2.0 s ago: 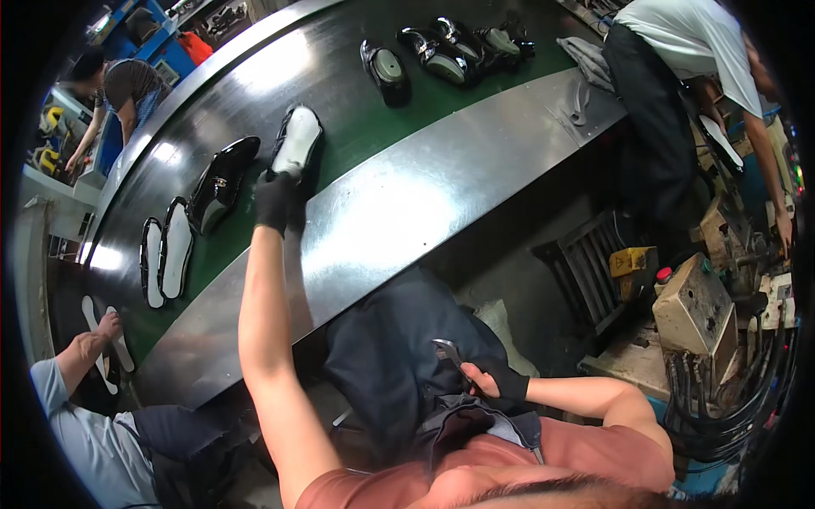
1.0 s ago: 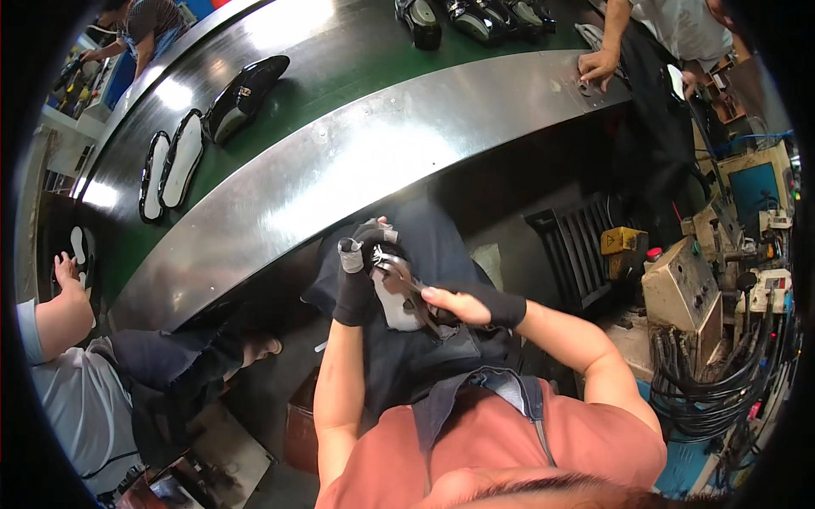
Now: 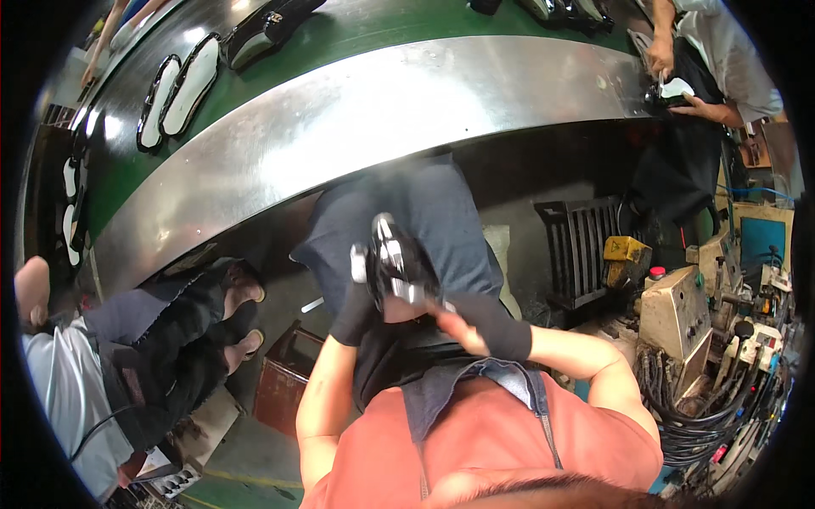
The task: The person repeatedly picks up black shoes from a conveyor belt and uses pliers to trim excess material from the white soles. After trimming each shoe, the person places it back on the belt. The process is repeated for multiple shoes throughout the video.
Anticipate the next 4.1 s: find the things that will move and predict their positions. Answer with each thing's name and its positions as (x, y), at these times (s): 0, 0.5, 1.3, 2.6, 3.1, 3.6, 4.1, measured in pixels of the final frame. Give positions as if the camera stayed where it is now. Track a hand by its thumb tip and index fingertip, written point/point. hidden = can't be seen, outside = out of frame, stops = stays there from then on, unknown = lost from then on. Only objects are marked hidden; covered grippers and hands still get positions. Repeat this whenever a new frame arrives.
metal pliers: (423, 298) (445, 240) (409, 270) (468, 299) (463, 283) (434, 270) (441, 267)
black patent shoe with white sole: (401, 267) (413, 257) (409, 256) (407, 266) (417, 244) (415, 235) (424, 234)
left hand: (361, 253)/(394, 243) (417, 272)/(387, 241) (411, 255)/(382, 222) (377, 330)/(357, 289) (402, 271)/(395, 251) (427, 281)/(393, 244) (418, 280)/(400, 259)
right hand: (439, 320)/(446, 318) (451, 252)/(464, 263) (439, 287)/(459, 269) (490, 309)/(506, 300) (481, 298)/(488, 302) (453, 273)/(472, 260) (460, 277)/(477, 277)

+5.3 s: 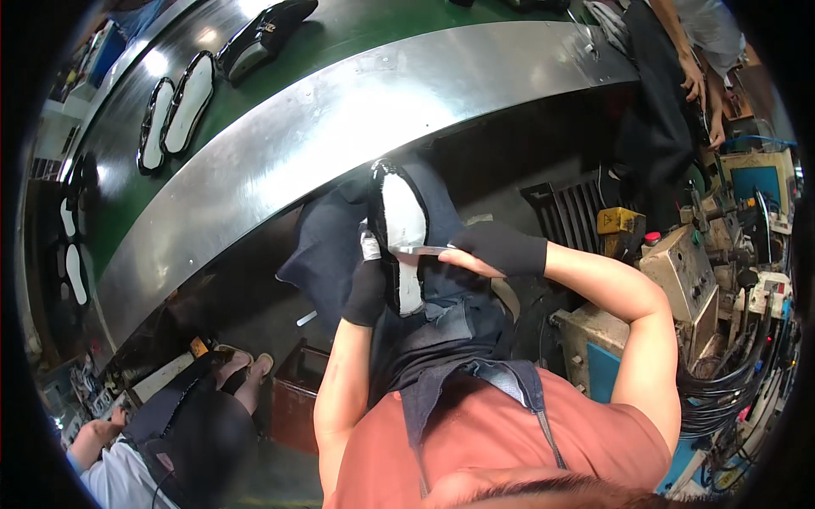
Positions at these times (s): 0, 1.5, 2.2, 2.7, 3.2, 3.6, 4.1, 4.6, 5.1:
metal pliers: (422, 251) (445, 280) (457, 270) (451, 266) (446, 264) (441, 261) (454, 250) (418, 268) (375, 251)
black patent shoe with white sole: (401, 238) (394, 245) (376, 191) outside stops
black patent shoe with white sole: (265, 37) (265, 37) (265, 37) (265, 37) (324, 31) (317, 36) (332, 275) (369, 247) (365, 246)
left hand: (370, 238)/(395, 233) (384, 241)/(365, 226) (382, 190)/(352, 153) (333, 54)/(323, 39) (304, 72)/(289, 33) (297, 56)/(296, 58) (297, 275)/(272, 244) (345, 201)/(366, 199) (329, 214)/(369, 212)
right hand: (444, 261)/(460, 261) (467, 287)/(491, 275) (462, 281)/(457, 302) (461, 273)/(452, 299) (456, 272)/(447, 292) (453, 267)/(441, 293) (465, 260)/(446, 249) (433, 285)/(425, 306) (384, 271)/(384, 275)

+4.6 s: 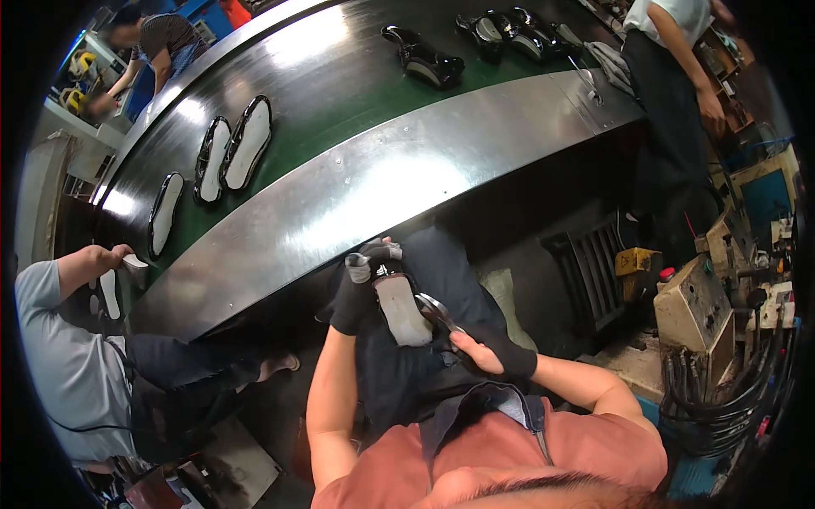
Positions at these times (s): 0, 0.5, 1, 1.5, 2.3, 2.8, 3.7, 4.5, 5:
metal pliers: (441, 318) (403, 303) (420, 338) (437, 372) (425, 333) (417, 308) (426, 309) (452, 338) (446, 351)
black patent shoe with white sole: (397, 299) (394, 298) (432, 370) (409, 345) (431, 365) (411, 323) (420, 317) stops
left hand: (377, 259)/(395, 258) (364, 270)/(398, 269) (387, 338)/(414, 318) (382, 337)/(405, 325) (382, 336)/(413, 318) (388, 313)/(375, 299) (392, 300)/(415, 302) (405, 351)/(426, 348) (429, 370)/(432, 356)
right hand: (453, 333)/(447, 351) (411, 320)/(411, 324) (473, 402)/(472, 387) (446, 372)/(445, 363) (462, 393)/(454, 379) (429, 320)/(434, 345) (443, 313)/(465, 316) (466, 346)/(478, 348) (464, 354)/(481, 345)

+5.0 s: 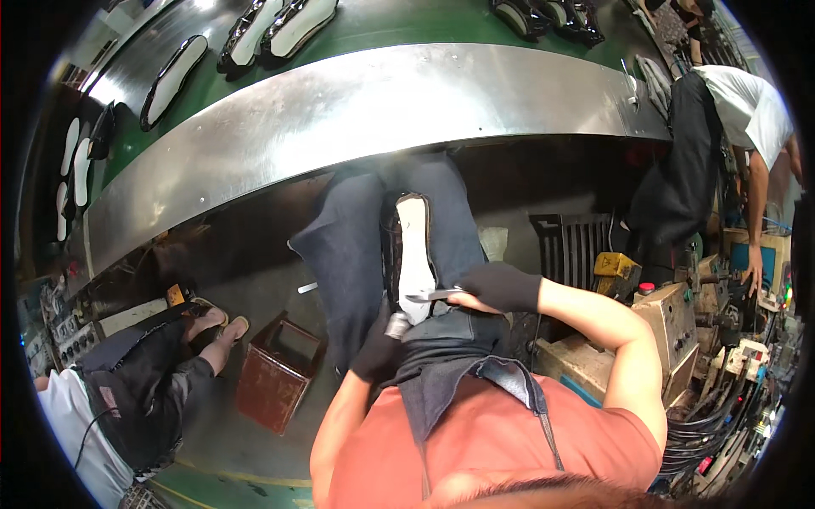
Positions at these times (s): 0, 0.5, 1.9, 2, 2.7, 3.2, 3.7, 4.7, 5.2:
metal pliers: (434, 296) (400, 382) (432, 262) (431, 257) (418, 292) (438, 243) (415, 307) (471, 255) (472, 265)
black patent shoe with white sole: (413, 258) (416, 251) (420, 229) (417, 228) (410, 228) (418, 229) (416, 230) (441, 19) (517, 8)
black patent shoe with white sole: (299, 25) (299, 25) (299, 25) (299, 25) (299, 25) (299, 25) (299, 25) (299, 25) (340, 12)
left hand: (411, 314)/(414, 299) (417, 294)/(393, 272) (420, 279)/(388, 245) (417, 275)/(385, 241) (379, 230)/(397, 211) (397, 226)/(399, 211) (386, 227)/(401, 215) (438, 64)/(443, 56) (328, 31)/(295, 31)
right hand: (454, 303)/(471, 298) (429, 382)/(434, 350) (453, 273)/(473, 266) (451, 269)/(470, 257) (450, 302)/(462, 291) (456, 259)/(469, 256) (446, 294)/(460, 280) (478, 268)/(465, 289) (479, 274)/(473, 296)

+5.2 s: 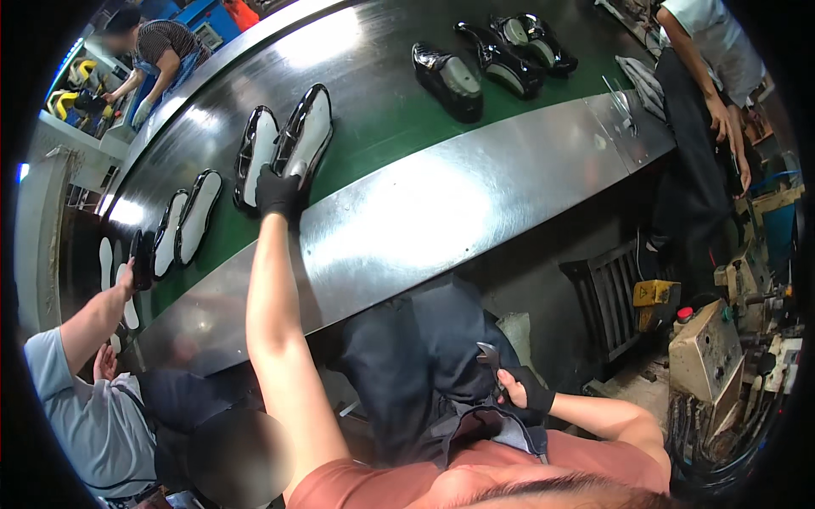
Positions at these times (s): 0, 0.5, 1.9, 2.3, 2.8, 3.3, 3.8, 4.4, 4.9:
metal pliers: (492, 363) (495, 356) (413, 359) (421, 362) (457, 442) (462, 448) (463, 445) (444, 349) (434, 358)
black patent shoe with white sole: (303, 140) (307, 185) (406, 364) (413, 368) (424, 426) (423, 426) (425, 422) (424, 367) (424, 363)
left hand: (299, 165)/(271, 169) (310, 249)/(296, 231) (361, 328)/(406, 322) (378, 339)/(413, 330) (404, 435)/(407, 387) (445, 444)/(416, 399) (439, 440)/(416, 396) (413, 373)/(398, 351) (428, 377)/(401, 353)
right hand: (498, 372)/(497, 390) (502, 365)/(493, 380) (427, 377)/(429, 381) (434, 378)/(437, 396) (466, 434)/(453, 422) (472, 448)/(469, 433) (469, 441)/(463, 425) (448, 346)/(447, 363) (448, 365)/(470, 352)

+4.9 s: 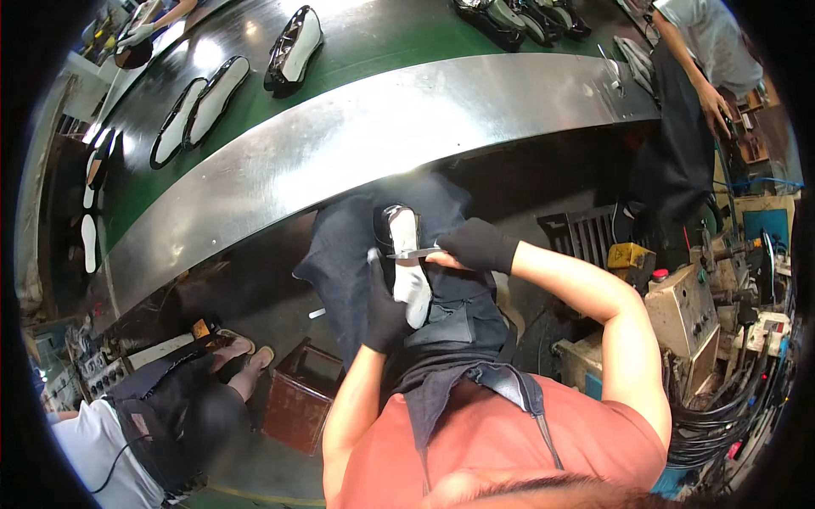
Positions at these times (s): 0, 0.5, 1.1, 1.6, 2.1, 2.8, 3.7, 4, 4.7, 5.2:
metal pliers: (418, 255) (388, 285) (422, 309) (403, 316) (405, 378) (459, 296) (429, 270) (427, 272) (428, 256) (412, 265)
black patent shoe with white sole: (405, 266) (398, 267) (406, 269) (409, 268) (410, 265) (377, 282) (400, 244) (408, 240) (405, 248) (403, 253)
left hand: (409, 278)/(383, 255) (406, 279)/(377, 247) (379, 300)/(414, 289) (416, 319)/(416, 300) (426, 318)/(428, 308) (383, 274)/(346, 241) (405, 271)/(365, 250) (403, 268)/(376, 243) (397, 257)/(393, 237) (383, 262)/(396, 262)
right hand: (433, 260)/(453, 254) (418, 292)/(427, 278) (439, 317)/(457, 312) (429, 319)/(439, 311) (426, 356)/(434, 333) (482, 314)/(493, 314) (443, 276)/(463, 268) (442, 288)/(463, 278) (451, 267)/(472, 260) (441, 273)/(458, 271)

